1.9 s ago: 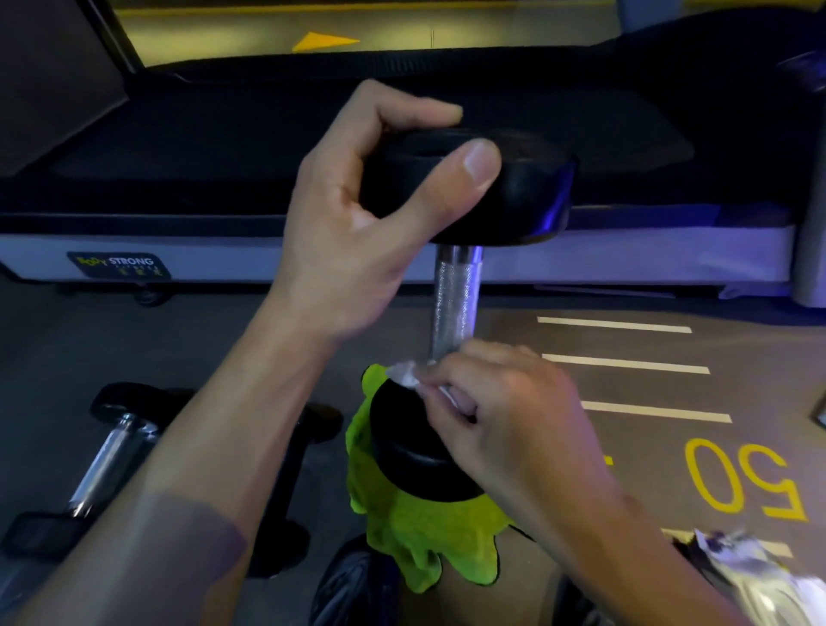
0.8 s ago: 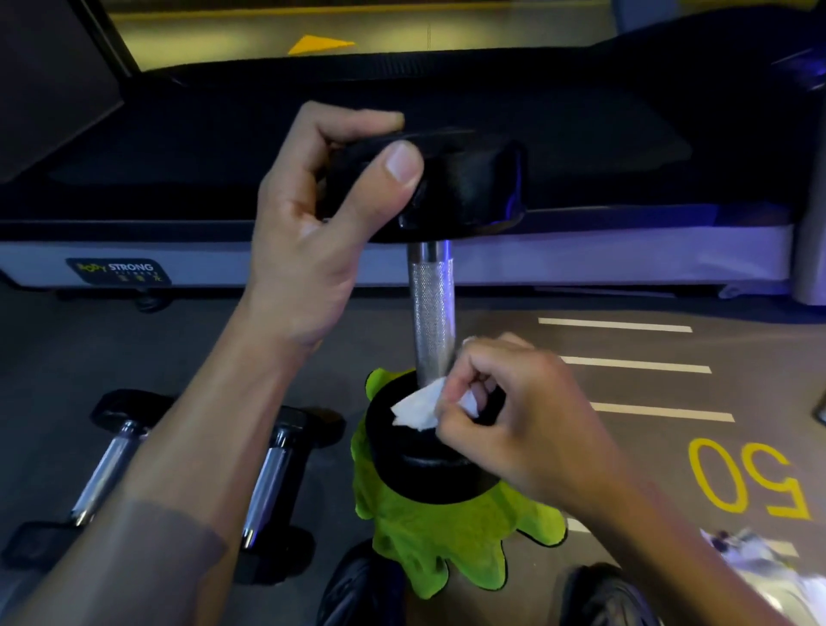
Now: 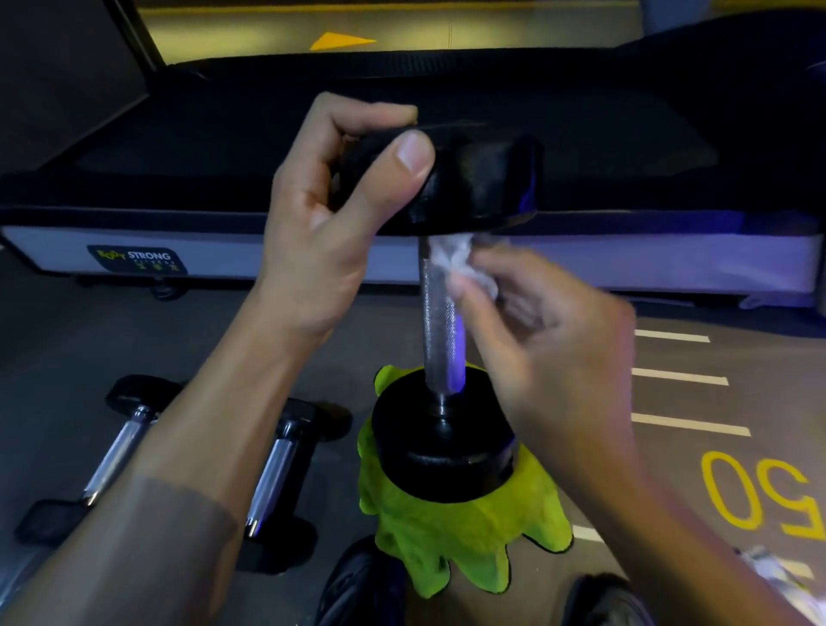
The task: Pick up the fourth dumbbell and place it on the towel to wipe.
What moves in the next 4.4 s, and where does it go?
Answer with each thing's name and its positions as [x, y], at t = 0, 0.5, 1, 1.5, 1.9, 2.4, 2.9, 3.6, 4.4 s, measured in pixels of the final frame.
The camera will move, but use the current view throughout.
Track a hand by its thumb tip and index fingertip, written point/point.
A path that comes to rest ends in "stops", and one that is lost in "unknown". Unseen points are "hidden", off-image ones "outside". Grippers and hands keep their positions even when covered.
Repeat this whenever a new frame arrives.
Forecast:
white wet wipe: [461, 262] [463, 354] [452, 411] [408, 354] [435, 411] [471, 386] [463, 314] [408, 276] [419, 343]
left hand: [418, 146]/[412, 130] [415, 148]/[410, 130] [432, 145]/[425, 131] [454, 155]/[441, 126] [444, 156]/[432, 120] [423, 149]/[416, 130] [440, 147]/[432, 126] [399, 152]/[403, 134] [428, 149]/[417, 133]
right hand: [459, 285]/[459, 276] [467, 365]/[475, 376] [476, 434]/[467, 443] [435, 399]/[408, 373] [463, 428]/[427, 419] [479, 348]/[458, 394] [456, 321]/[443, 279] [450, 248]/[418, 277] [450, 285]/[417, 328]

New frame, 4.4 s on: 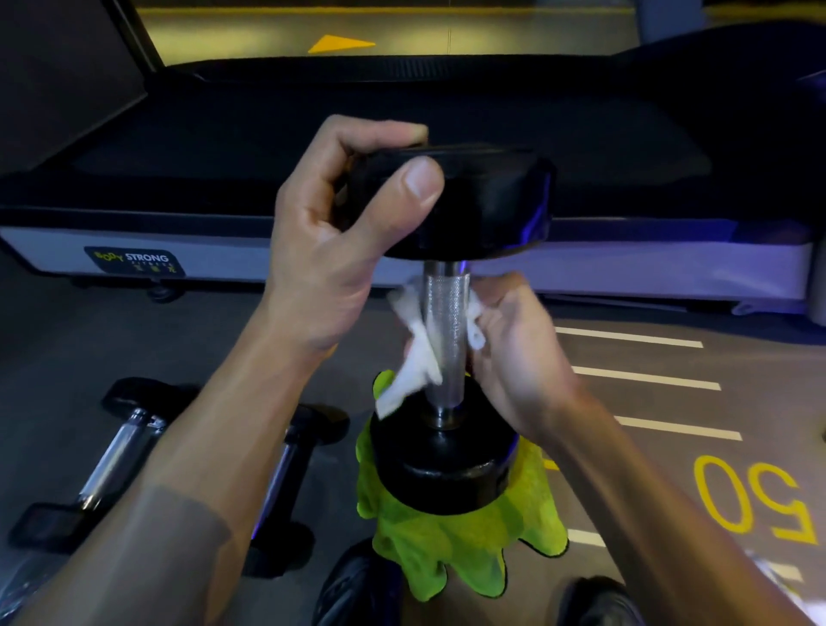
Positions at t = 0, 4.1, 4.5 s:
black dumbbell with chrome handle: [447, 329] [426, 344] [426, 345]
white wet wipe: [418, 351] [508, 323] [505, 354]
left hand: [430, 166]/[419, 148] [386, 188]/[378, 162] [366, 185]/[380, 160]
right hand: [449, 295]/[417, 336] [545, 281]/[513, 352] [509, 315]/[483, 337]

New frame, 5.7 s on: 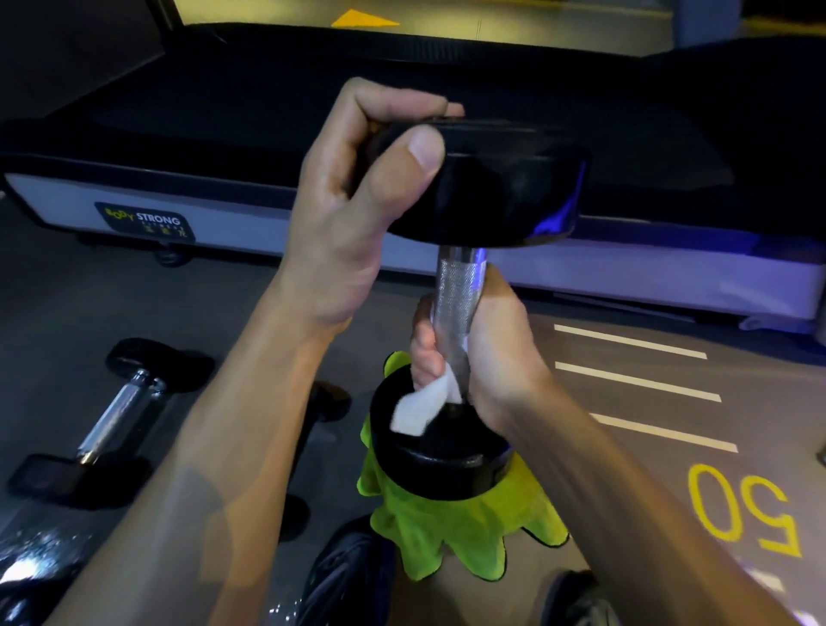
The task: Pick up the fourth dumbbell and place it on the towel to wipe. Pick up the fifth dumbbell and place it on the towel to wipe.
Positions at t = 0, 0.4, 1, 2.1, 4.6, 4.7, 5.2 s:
black dumbbell with chrome handle: [456, 312] [462, 317] [482, 317] [434, 308] [182, 429] stops
black dumbbell with chrome handle: [112, 417] [112, 417] [112, 417] [112, 417] hidden [115, 402] [135, 318]
white wet wipe: [426, 403] [457, 372] [470, 347] [428, 348] [280, 348] [291, 335] [377, 326]
left hand: [426, 139]/[433, 123] [455, 147]/[440, 121] [498, 152]/[476, 114] [413, 126]/[398, 120] unknown
right hand: [461, 258]/[433, 329] [489, 325]/[420, 345] [494, 331]/[480, 278] [437, 316]/[426, 328] [290, 338]/[278, 335] [301, 326]/[289, 322] [391, 326]/[381, 297]

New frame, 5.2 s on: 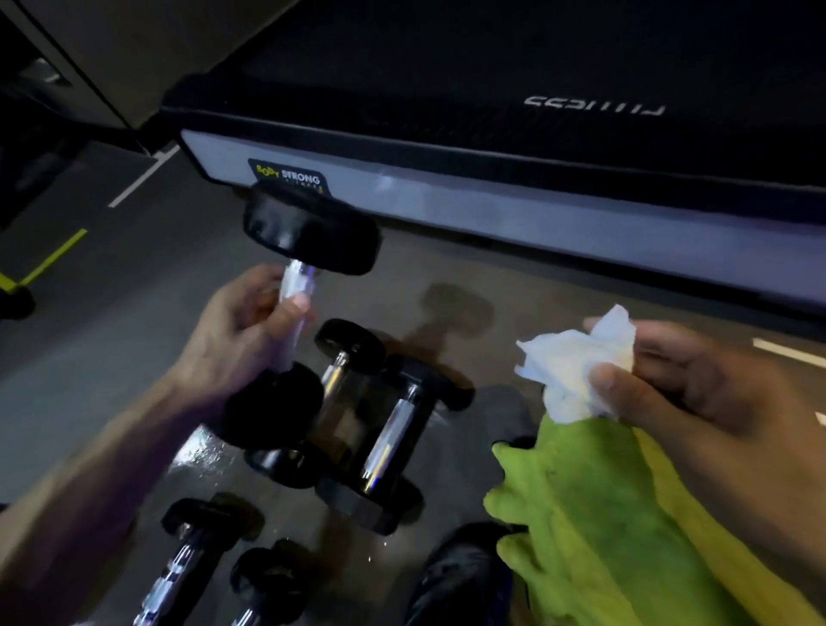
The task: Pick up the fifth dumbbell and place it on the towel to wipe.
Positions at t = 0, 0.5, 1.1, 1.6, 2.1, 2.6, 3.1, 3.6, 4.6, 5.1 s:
white wet wipe: [577, 365] outside outside outside outside [774, 527] [777, 499] outside outside outside
left hand: [311, 297]/[312, 288] outside outside outside outside outside outside outside outside outside
right hand: [604, 374]/[584, 323] outside outside outside outside [799, 540]/[751, 532] [810, 521]/[766, 512] outside outside outside

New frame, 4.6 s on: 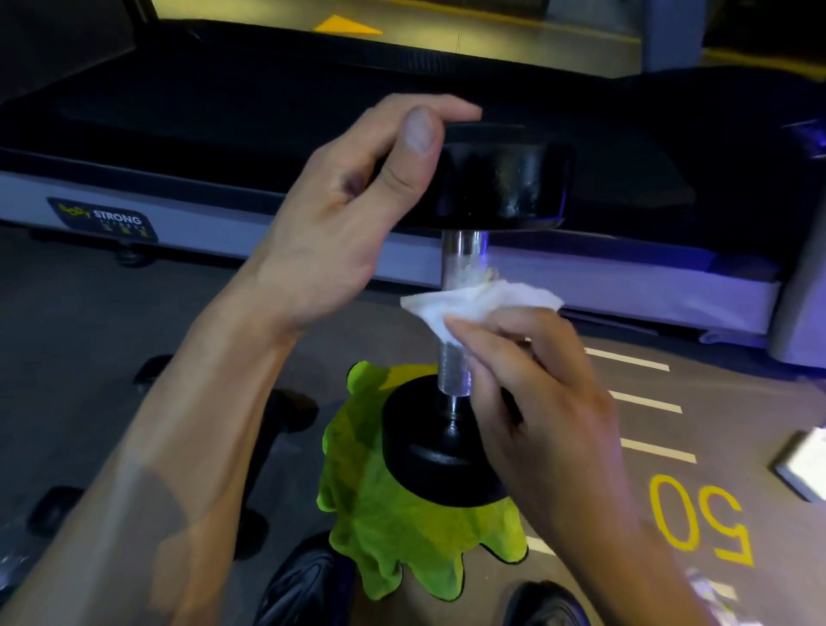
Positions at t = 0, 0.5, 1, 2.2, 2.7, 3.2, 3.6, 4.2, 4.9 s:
white wet wipe: [475, 306] [497, 246] [455, 316] [449, 399] [461, 322] [451, 408] [449, 370] [470, 259] [465, 355]
left hand: [417, 119]/[475, 116] [427, 125]/[469, 115] [429, 137]/[460, 116] [509, 157]/[477, 137] [482, 152]/[471, 134] [492, 164]/[486, 138] [470, 153]/[464, 134] stops
right hand: [481, 352]/[469, 308] [460, 317]/[465, 245] [452, 397]/[435, 330] [461, 427]/[440, 419] [493, 343]/[474, 335] [459, 429]/[458, 426] [475, 380]/[462, 373] [501, 314]/[493, 264] [493, 415]/[453, 360]

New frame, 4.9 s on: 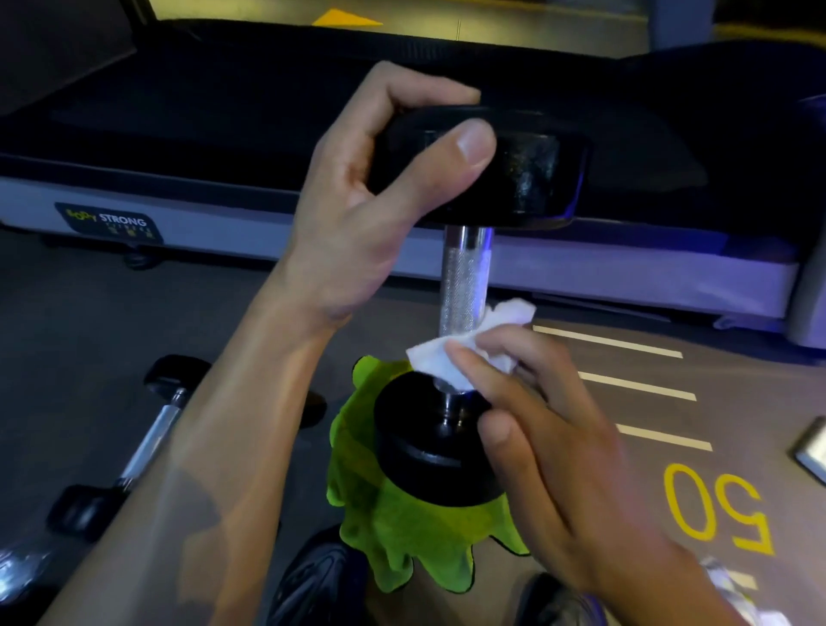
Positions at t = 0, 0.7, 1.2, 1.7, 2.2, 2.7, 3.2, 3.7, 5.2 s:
black dumbbell with chrome handle: [463, 301] [449, 311] [450, 310] [446, 312] [440, 315] [445, 310] [434, 310] [431, 309] [409, 320]
white wet wipe: [467, 346] [450, 385] [455, 272] [456, 256] [444, 300] [440, 384] [420, 397] [405, 388] [435, 399]
left hand: [469, 137]/[463, 117] [477, 170]/[437, 122] [470, 160]/[443, 119] [453, 154]/[432, 114] [440, 164]/[416, 116] [490, 166]/[426, 129] [466, 176]/[410, 108] [455, 179]/[401, 111] [416, 189]/[369, 113]
right hand: [496, 406]/[456, 351] [468, 391]/[464, 381] [466, 313]/[457, 316] [472, 317]/[460, 286] [432, 384]/[438, 308] [421, 442]/[417, 409] [455, 414]/[430, 411] [427, 396]/[413, 397] [465, 428]/[430, 411]

